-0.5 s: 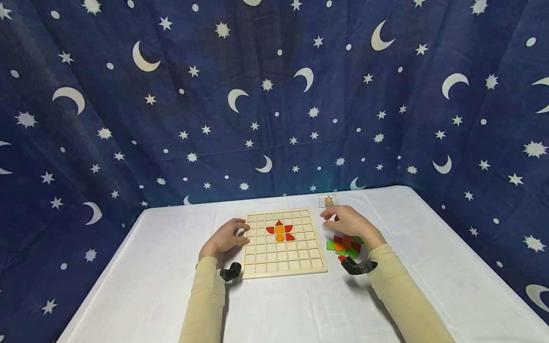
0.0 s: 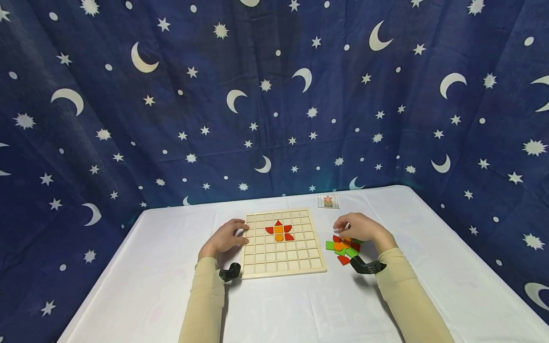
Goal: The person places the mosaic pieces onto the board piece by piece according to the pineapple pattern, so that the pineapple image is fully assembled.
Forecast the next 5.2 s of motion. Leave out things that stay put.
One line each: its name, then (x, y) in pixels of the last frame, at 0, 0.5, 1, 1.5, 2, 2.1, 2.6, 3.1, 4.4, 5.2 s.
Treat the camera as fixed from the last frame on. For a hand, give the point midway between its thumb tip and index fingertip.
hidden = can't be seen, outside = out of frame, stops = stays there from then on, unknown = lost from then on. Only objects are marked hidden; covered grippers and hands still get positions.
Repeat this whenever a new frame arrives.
red quarter-circle tile: (337, 239) (335, 238) (332, 236) (327, 237) (324, 235) (326, 235) (324, 236) (287, 232) (270, 239) (270, 238)
right hand: (339, 235) (337, 241) (336, 238) (333, 238) (327, 238) (327, 237) (325, 237) (288, 234) (275, 237) (339, 232)

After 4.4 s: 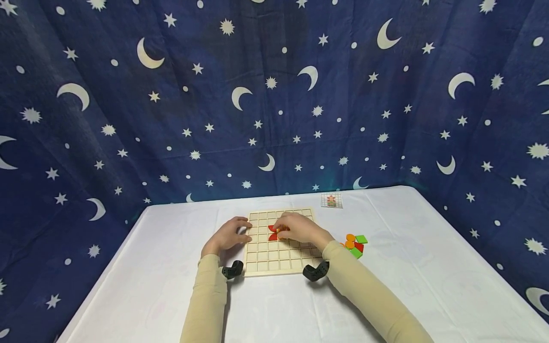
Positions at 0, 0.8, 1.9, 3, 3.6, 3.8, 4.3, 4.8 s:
green square tile: (361, 239) (361, 239) (361, 239) (361, 240) (360, 236) (355, 233) (312, 238) (288, 242)
right hand: (278, 235) (342, 232) (358, 239) (365, 244) (363, 239) (357, 236) (314, 239) (289, 244)

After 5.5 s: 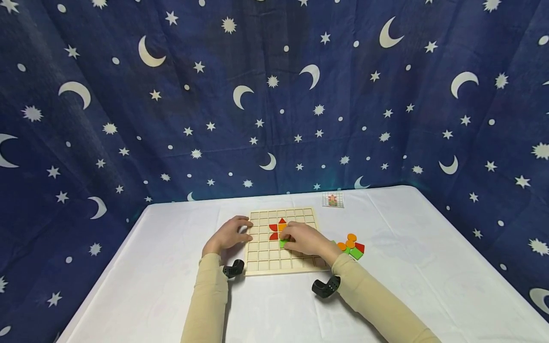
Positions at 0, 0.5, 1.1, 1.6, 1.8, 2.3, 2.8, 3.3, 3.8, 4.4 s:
orange round tile: (341, 246) hidden hidden (341, 246) (340, 246) (338, 243) (309, 241) (277, 243) stops
right hand: (284, 245) (291, 242) (338, 243) (341, 248) (342, 250) (339, 246) (310, 243) (277, 246) (274, 247) (299, 239)

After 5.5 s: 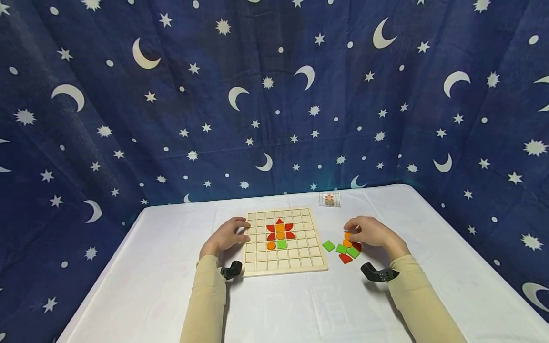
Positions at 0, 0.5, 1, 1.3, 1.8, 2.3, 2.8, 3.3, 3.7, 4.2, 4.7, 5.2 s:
orange round tile: (348, 236) (348, 236) (348, 235) (347, 234) (333, 228) (299, 240) (293, 242) stops
right hand: (351, 236) (351, 238) (349, 238) (349, 236) (334, 230) (299, 241) (293, 245) (293, 245) (297, 243) (324, 240) (347, 243) (333, 245)

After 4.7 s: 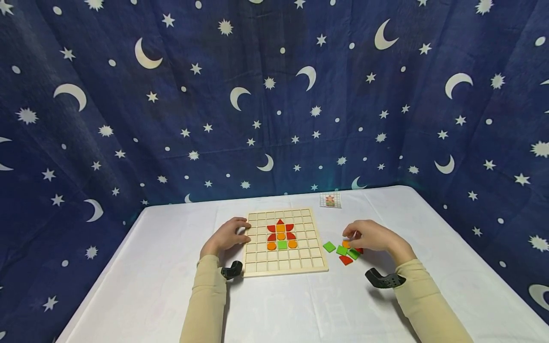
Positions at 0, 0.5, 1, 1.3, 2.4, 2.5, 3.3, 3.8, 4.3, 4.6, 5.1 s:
green square tile: (329, 247) (329, 247) (330, 247) (329, 247) (329, 247) (329, 248) (320, 242) (310, 242) (323, 241) (329, 244) (329, 244)
right hand: (348, 244) (333, 247) (333, 249) (332, 249) (331, 250) (331, 250) (322, 244) (312, 244) (325, 242) (337, 241) (349, 248)

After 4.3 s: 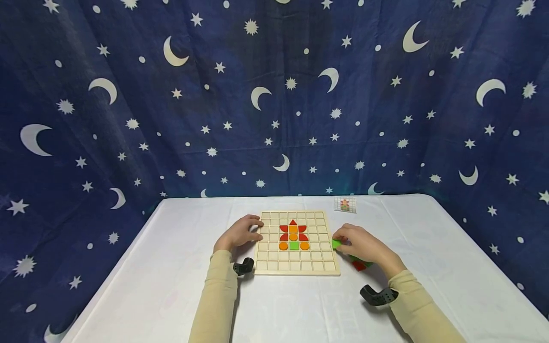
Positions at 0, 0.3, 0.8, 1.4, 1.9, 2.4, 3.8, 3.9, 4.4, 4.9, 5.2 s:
orange round tile: hidden hidden (360, 250) (357, 249) (332, 243) (298, 253) (294, 255) stops
right hand: (339, 246) (350, 245) (363, 254) (359, 254) (334, 246) (299, 256) (306, 253) (314, 250) (344, 248) stops

